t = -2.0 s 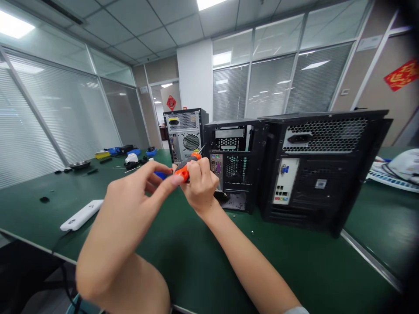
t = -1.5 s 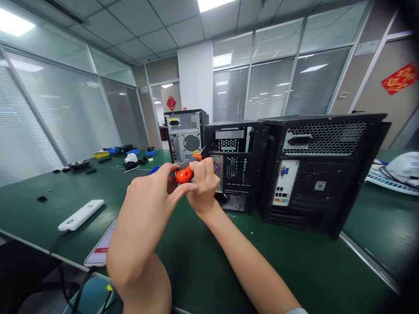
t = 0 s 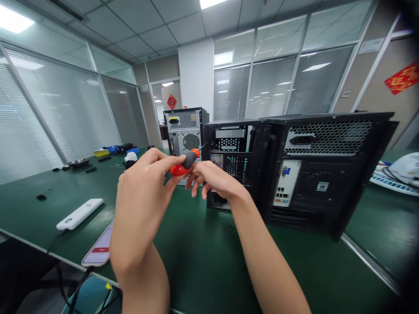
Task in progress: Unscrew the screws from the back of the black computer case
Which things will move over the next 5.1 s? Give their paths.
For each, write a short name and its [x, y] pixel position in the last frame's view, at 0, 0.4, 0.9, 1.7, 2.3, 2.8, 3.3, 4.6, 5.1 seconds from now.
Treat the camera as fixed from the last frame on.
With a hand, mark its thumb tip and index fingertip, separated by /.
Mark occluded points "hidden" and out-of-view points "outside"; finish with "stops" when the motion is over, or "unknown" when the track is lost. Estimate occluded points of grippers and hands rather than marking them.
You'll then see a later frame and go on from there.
left hand: [182, 170]/[185, 162] [176, 167]/[186, 158] [179, 170]/[194, 159] [190, 170]/[176, 166] [188, 164]/[178, 165] [191, 169]/[183, 161] [189, 172]/[187, 163] [186, 171]/[190, 155] [197, 168]/[180, 164]
right hand: [192, 171]/[186, 178] [192, 152]/[180, 168] [189, 151]/[184, 161] [186, 160]/[186, 161] [185, 161]/[187, 161] [189, 151]/[185, 160] [190, 148]/[188, 161] [192, 147]/[190, 158] [192, 150]/[193, 158]

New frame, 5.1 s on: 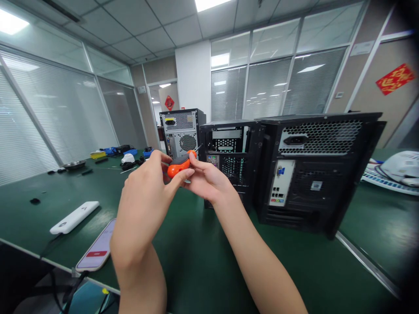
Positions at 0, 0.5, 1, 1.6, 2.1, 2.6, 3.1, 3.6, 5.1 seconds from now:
left hand: [189, 170]/[173, 166] [189, 170]/[173, 167] [186, 169]/[173, 175] [181, 167]/[174, 170] [180, 172]/[174, 164] [178, 173]/[175, 161] [176, 174]/[179, 162] [177, 172]/[184, 168] [187, 170]/[176, 172]

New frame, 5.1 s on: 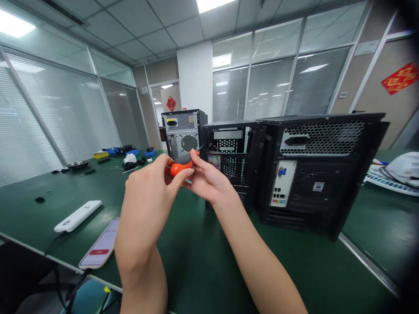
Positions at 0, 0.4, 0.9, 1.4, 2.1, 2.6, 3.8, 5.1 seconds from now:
left hand: [188, 169]/[178, 172] [185, 172]/[178, 167] [185, 172]/[179, 164] [180, 174]/[181, 167] [174, 172]/[179, 166] [175, 173]/[183, 165] [185, 168]/[173, 173] [179, 172]/[175, 166]
right hand: [188, 148]/[190, 160] [187, 152]/[186, 158] [187, 148]/[187, 162] [186, 151]/[185, 162] [181, 150]/[179, 165] [184, 150]/[184, 163] [184, 150]/[185, 162] [185, 157]/[184, 160]

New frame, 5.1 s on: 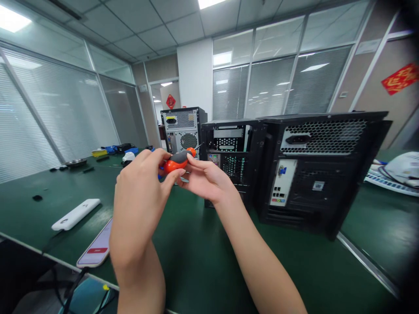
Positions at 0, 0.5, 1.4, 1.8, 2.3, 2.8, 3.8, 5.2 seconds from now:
left hand: [178, 169]/[174, 163] [178, 170]/[176, 166] [172, 168]/[179, 163] [171, 165]/[178, 162] [176, 168]/[183, 164] [184, 171]/[187, 166] [191, 167]/[183, 173] [180, 175]/[179, 164]
right hand: [184, 154]/[183, 157] [182, 147]/[178, 159] [183, 155]/[182, 157] [183, 153]/[182, 156] [183, 148]/[181, 160] [185, 145]/[186, 157] [188, 143]/[186, 157] [185, 156]/[187, 158]

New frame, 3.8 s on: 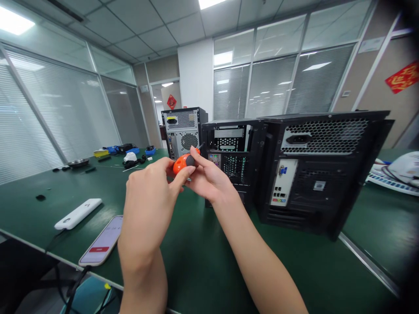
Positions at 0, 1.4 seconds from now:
left hand: [191, 167]/[183, 172] [180, 175]/[179, 164]
right hand: [188, 143]/[187, 157] [185, 156]/[187, 158]

